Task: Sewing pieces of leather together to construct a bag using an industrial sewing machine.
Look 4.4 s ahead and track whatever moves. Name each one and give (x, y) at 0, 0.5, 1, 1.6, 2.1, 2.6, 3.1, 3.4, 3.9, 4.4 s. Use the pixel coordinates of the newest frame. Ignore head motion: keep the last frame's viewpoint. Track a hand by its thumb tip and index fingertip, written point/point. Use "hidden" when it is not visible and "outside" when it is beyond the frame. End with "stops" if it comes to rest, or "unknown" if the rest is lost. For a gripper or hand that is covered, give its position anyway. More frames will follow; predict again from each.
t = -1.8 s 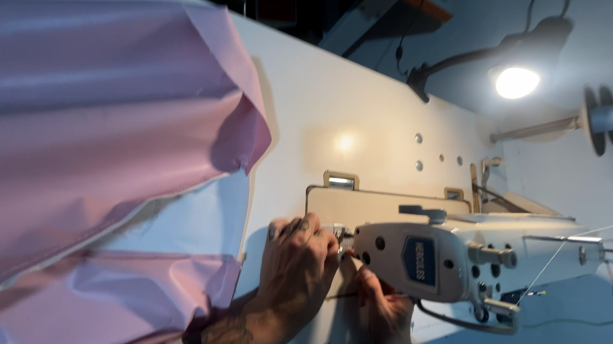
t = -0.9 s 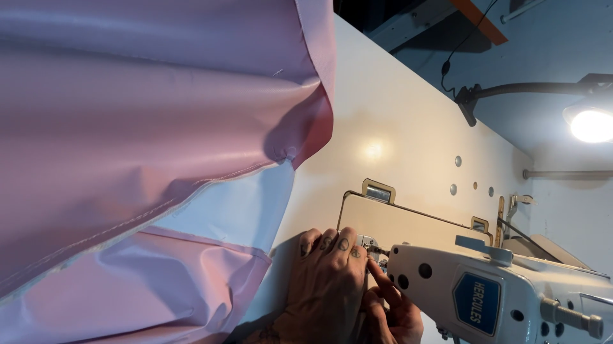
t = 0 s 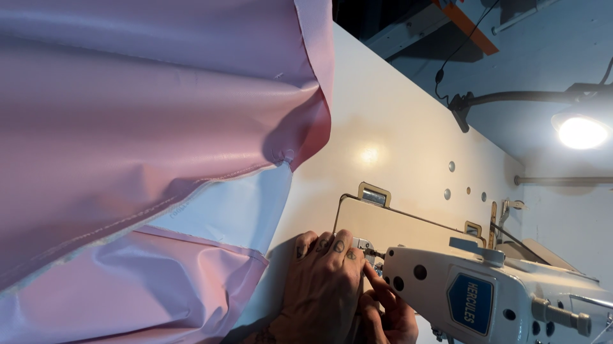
left hand: (361, 276)/(355, 266) (359, 280)/(355, 267) (359, 281)/(355, 266) (360, 274)/(356, 265) (357, 283)/(355, 279) (361, 284)/(353, 277) stops
right hand: (368, 299)/(380, 278) (369, 299)/(386, 274) (367, 299)/(382, 275) (367, 299)/(389, 270) (381, 291)/(375, 284) (364, 295)/(375, 268) (369, 289)/(374, 275) (378, 288)/(370, 275) (387, 284)/(371, 274) (371, 292)/(376, 273)

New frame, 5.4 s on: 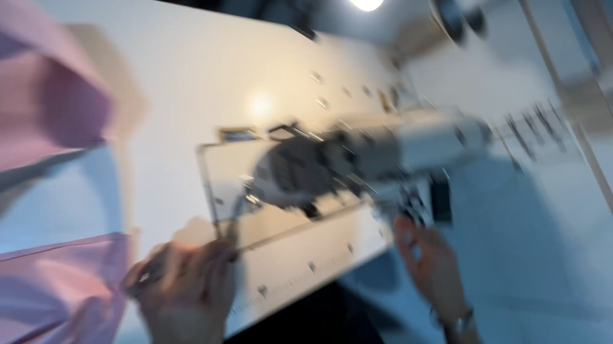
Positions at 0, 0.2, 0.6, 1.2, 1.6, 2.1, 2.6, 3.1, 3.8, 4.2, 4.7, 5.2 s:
black-handled scissors: (406, 204) (415, 209) (410, 228) (313, 301) (317, 301) (399, 209) stops
left hand: (231, 253)/(226, 246) (232, 298)/(234, 287) (251, 333)/(247, 326) (274, 336)/(269, 332) (275, 339)/(273, 332) outside/(267, 341) (245, 264)/(246, 261) (262, 267)/(260, 264) (242, 232)/(241, 235) (229, 207)/(226, 209) (224, 209)/(220, 212) (221, 206)/(216, 211)
right hand: (399, 242)/(400, 229) (433, 228)/(429, 213) (421, 247)/(426, 230) outside/(333, 336) (333, 342)/(334, 330) (417, 221)/(414, 205) (311, 258)/(310, 240) (277, 271)/(281, 264) (273, 252)/(282, 229) (272, 235)/(268, 213) (279, 233)/(274, 216) (282, 235)/(277, 218)

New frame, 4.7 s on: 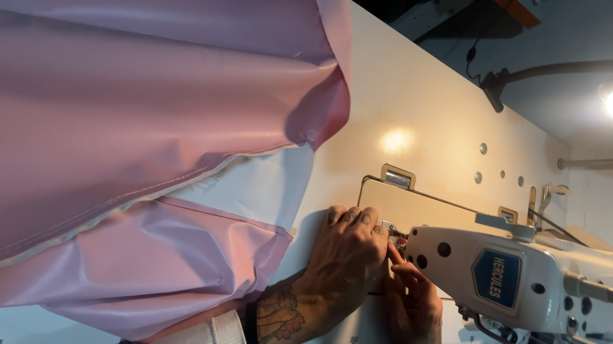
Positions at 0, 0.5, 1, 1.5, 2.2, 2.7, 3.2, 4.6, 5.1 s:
left hand: (385, 250)/(377, 249) (385, 247)/(376, 247) (389, 255)/(378, 251) (385, 258)/(378, 251) (382, 256)/(377, 254) (401, 244)/(391, 248) (423, 251)/(413, 250) (406, 246)/(395, 238) (390, 233)/(379, 234)
right hand: (392, 283)/(398, 267) (388, 284)/(395, 267) (396, 284)/(397, 268) (385, 284)/(397, 268) (384, 284)/(397, 270) (411, 295)/(406, 283) (376, 264)/(381, 256) (382, 269)/(386, 249) (390, 271)/(389, 247)

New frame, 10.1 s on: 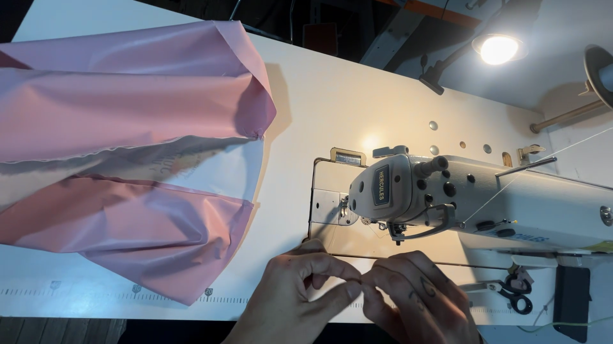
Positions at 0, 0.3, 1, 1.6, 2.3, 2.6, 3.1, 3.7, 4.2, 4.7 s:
left hand: (352, 292)/(352, 281) (351, 292)/(351, 286) (334, 207)/(329, 218) (333, 213)/(329, 207) (332, 210)/(329, 207) (332, 212)/(330, 208) (332, 211)/(329, 207) (333, 215)/(328, 209) (333, 212)/(329, 207) (334, 218)/(329, 210)
right hand: (366, 283)/(373, 277) (365, 282)/(372, 277) (363, 261)/(367, 243) (370, 249)/(371, 228) (378, 253)/(379, 233) (378, 251)/(383, 232) (378, 251)/(379, 232) stops

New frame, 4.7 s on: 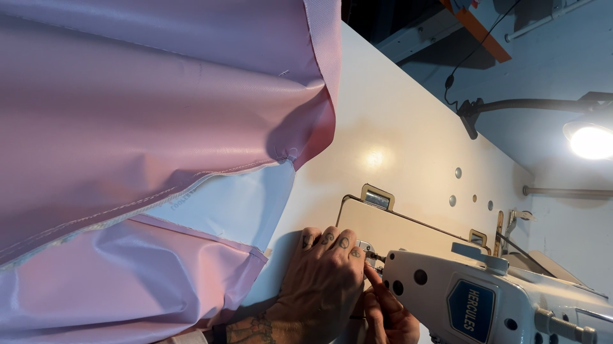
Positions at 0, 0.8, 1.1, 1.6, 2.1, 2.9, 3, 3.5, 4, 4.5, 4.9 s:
right hand: (372, 298)/(376, 275) (372, 298)/(375, 276) (370, 297)/(373, 274) (372, 298)/(379, 276) (371, 297)/(382, 273) (369, 298)/(373, 274) (369, 299)/(373, 274) (370, 298)/(378, 274) (371, 300)/(391, 276) (376, 297)/(386, 273) (375, 297)/(385, 272)

